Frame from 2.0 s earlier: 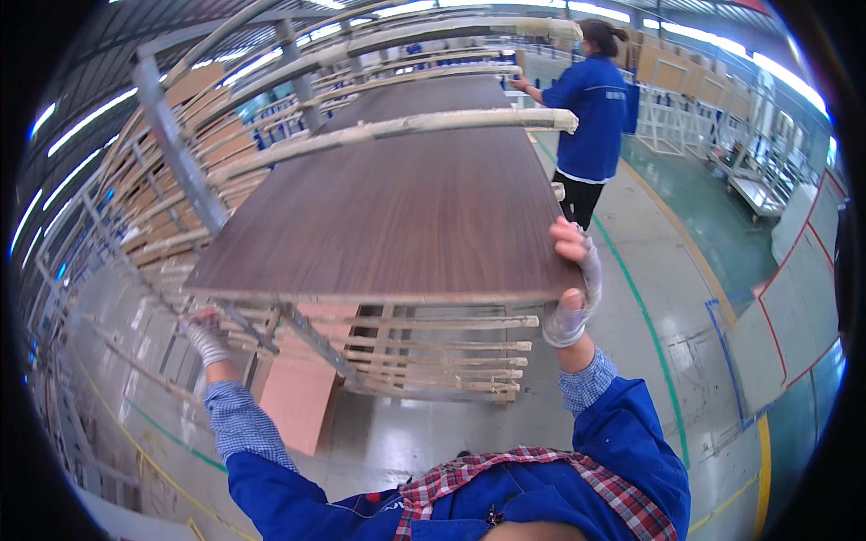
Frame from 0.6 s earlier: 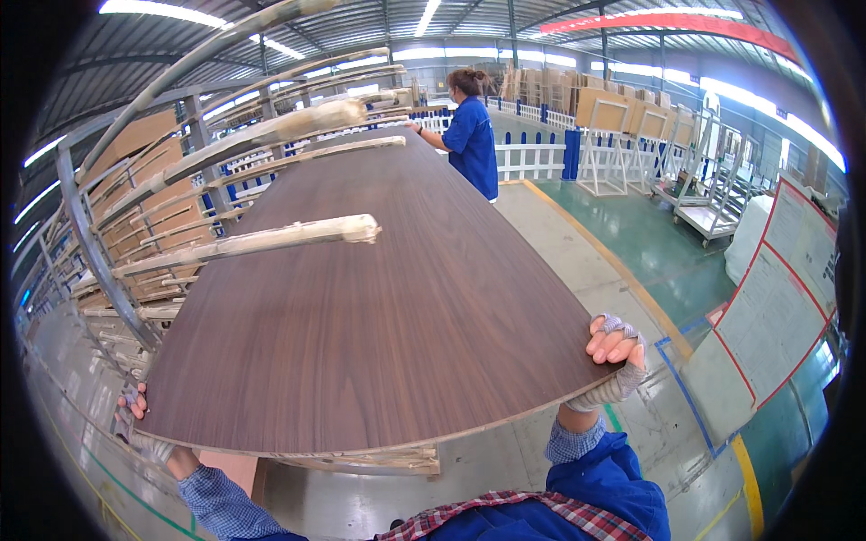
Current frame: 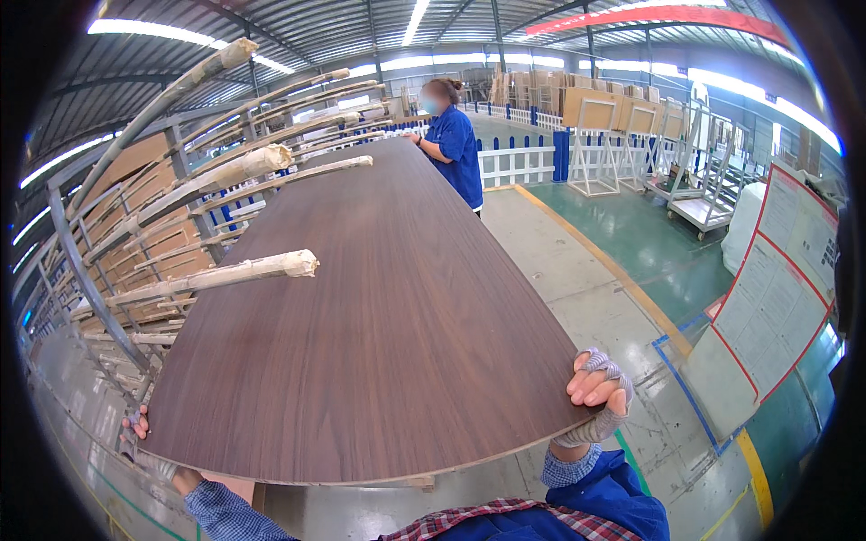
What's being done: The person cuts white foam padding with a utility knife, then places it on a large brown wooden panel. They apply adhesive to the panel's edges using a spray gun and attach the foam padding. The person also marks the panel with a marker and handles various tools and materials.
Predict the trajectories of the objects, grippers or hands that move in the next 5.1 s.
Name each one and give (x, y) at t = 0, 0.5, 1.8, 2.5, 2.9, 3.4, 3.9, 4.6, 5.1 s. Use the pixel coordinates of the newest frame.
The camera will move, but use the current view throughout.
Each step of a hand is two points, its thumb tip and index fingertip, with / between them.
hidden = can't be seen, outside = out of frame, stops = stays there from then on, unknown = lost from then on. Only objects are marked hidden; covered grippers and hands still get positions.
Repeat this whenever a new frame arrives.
large dark brown wooden panel: (372, 277) (378, 288) (378, 289) (389, 290) (394, 291) (465, 294) (639, 293) (673, 339) (677, 369)
left hand: (126, 434)/(129, 423) (127, 428)/(129, 416) (126, 440)/(124, 407) (128, 432)/(129, 414) (131, 430)/(133, 418) (158, 448)/(163, 443) outside outside/(557, 517) (626, 539)/outside
right hand: (625, 390)/(588, 407) (626, 416)/(583, 420) (626, 416)/(587, 420) (630, 415)/(595, 418) (644, 428)/(602, 434) (726, 384)/(705, 396) (767, 365)/(762, 370) (771, 397)/(767, 407) (774, 414)/(766, 402)

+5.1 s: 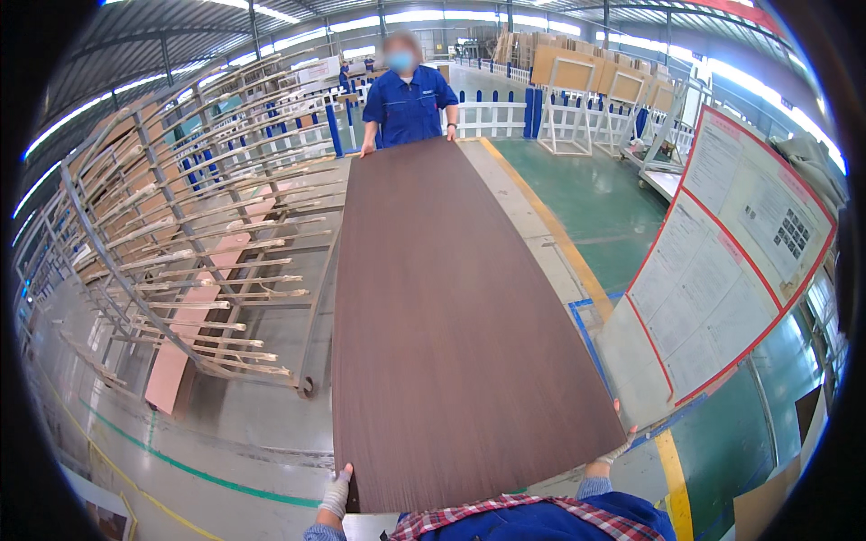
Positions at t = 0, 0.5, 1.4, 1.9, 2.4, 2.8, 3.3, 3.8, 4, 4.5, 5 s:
large dark brown wooden panel: (440, 304) (547, 384) (607, 436) (656, 509) outside outside hidden hidden hidden hidden hidden
left hand: (350, 465)/(347, 469) (450, 520)/(443, 526) outside outside unknown
right hand: (633, 427)/(622, 404) (685, 451)/(660, 436) (729, 440)/(717, 441) (736, 454)/(730, 459) (758, 471)/(753, 471) (782, 468)/(778, 466) unknown

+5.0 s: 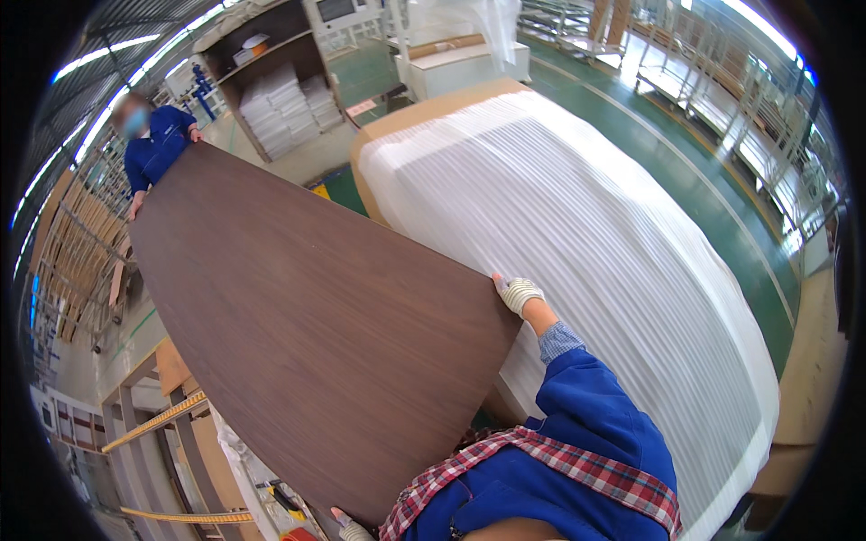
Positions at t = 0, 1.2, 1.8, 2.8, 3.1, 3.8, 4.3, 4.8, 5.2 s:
large dark brown wooden panel: (298, 311) (546, 534) (661, 526) (698, 443) (696, 442) (708, 469) (695, 473) (627, 261) (627, 261)
left hand: (340, 492)/(350, 497) outside outside outside outside outside outside outside outside
right hand: (494, 275)/(510, 289) (683, 479)/(674, 481) (739, 476)/(731, 476) (756, 423)/(753, 421) (756, 430)/(754, 426) (724, 490)/(734, 471) (696, 518)/(709, 500) (688, 514)/(707, 494) (626, 527)/(628, 520)

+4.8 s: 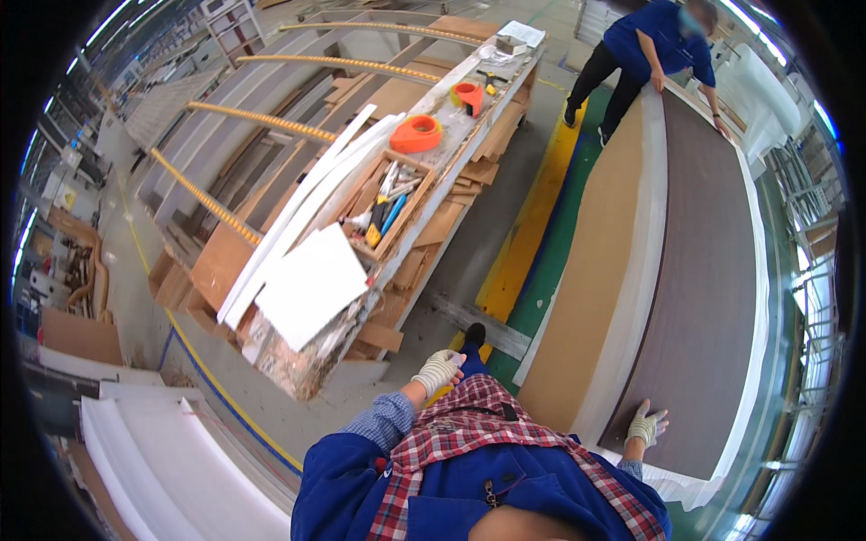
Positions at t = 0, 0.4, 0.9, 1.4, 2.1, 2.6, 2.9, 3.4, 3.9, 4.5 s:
orange tape dispenser with thin roll: (467, 97) (467, 97) (467, 97) (464, 98) (467, 86) stops
orange tape dispenser with thick yellowish roll: (415, 134) (415, 134) (415, 134) (415, 134) (415, 134) (414, 137) (434, 127) (446, 109) stops
yellow and black utility knife: (376, 223) (376, 223) (376, 223) (376, 223) (376, 223) (376, 223) (376, 223) (376, 223) (385, 215) (421, 171)
left hand: (463, 354)/(460, 359) (479, 245)/(474, 256) (485, 141)/(478, 145) (472, 115)/(464, 108) (478, 110)/(472, 101) (442, 152)/(427, 145) (453, 138)/(447, 136) (453, 136)/(438, 134) (393, 231)/(379, 223) (419, 184)/(411, 179)
right hand: (646, 401)/(666, 411) (632, 300)/(636, 297) (581, 292)/(579, 294) (590, 239)/(590, 243) (576, 183)/(580, 189) (573, 176)/(576, 178) (567, 160)/(568, 162) (571, 166)/(573, 168) (565, 159)/(567, 161) (560, 157)/(562, 158)

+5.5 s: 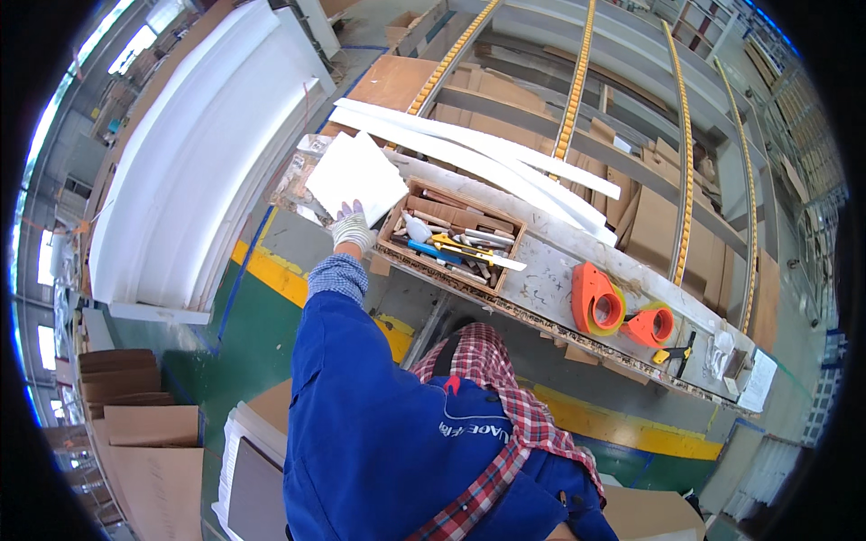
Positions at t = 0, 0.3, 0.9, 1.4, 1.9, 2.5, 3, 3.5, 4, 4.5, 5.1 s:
square white foam sheets: (356, 179) (326, 146) (342, 150) (357, 159) stops
small metal scraper blade: hidden hidden hidden hidden hidden (486, 531) (366, 511) (294, 460) (334, 496) (302, 487) (334, 504)
left hand: (371, 230)/(351, 202) (317, 194)/(306, 176) (363, 209)/(350, 187) (365, 220)/(361, 206) (518, 249)/(519, 239) (481, 523)/(480, 518) outside outside outside outside outside
right hand: (571, 442)/(571, 443) (561, 429)/(563, 431) (567, 383)/(568, 382) (520, 408)/(523, 412) (506, 421)/(507, 422) (478, 529)/(480, 523) (371, 505)/(365, 504) (293, 459)/(293, 454) (329, 491)/(327, 487) (308, 483)/(306, 484) (343, 502)/(338, 500)

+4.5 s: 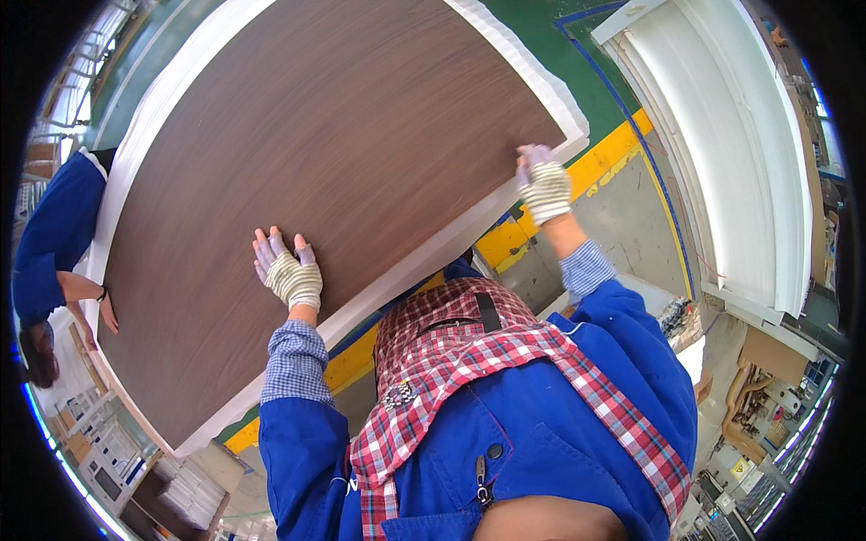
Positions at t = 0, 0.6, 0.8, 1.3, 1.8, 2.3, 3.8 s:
small metal scraper blade: (516, 146) (474, 178) (345, 285) (401, 233) (251, 362) (232, 385) (199, 417)
left hand: (299, 240)/(273, 231) (231, 343)/(218, 335) (218, 354)/(205, 351) (219, 350)/(205, 346) (205, 378)/(195, 367) (188, 395)/(179, 392) (176, 411)/(173, 402)
right hand: (519, 163)/(516, 156) (475, 196)/(476, 187) (354, 296)/(351, 288) (402, 248)/(404, 237) (266, 367)/(262, 359) (243, 391)/(237, 383) (211, 421)/(208, 415)

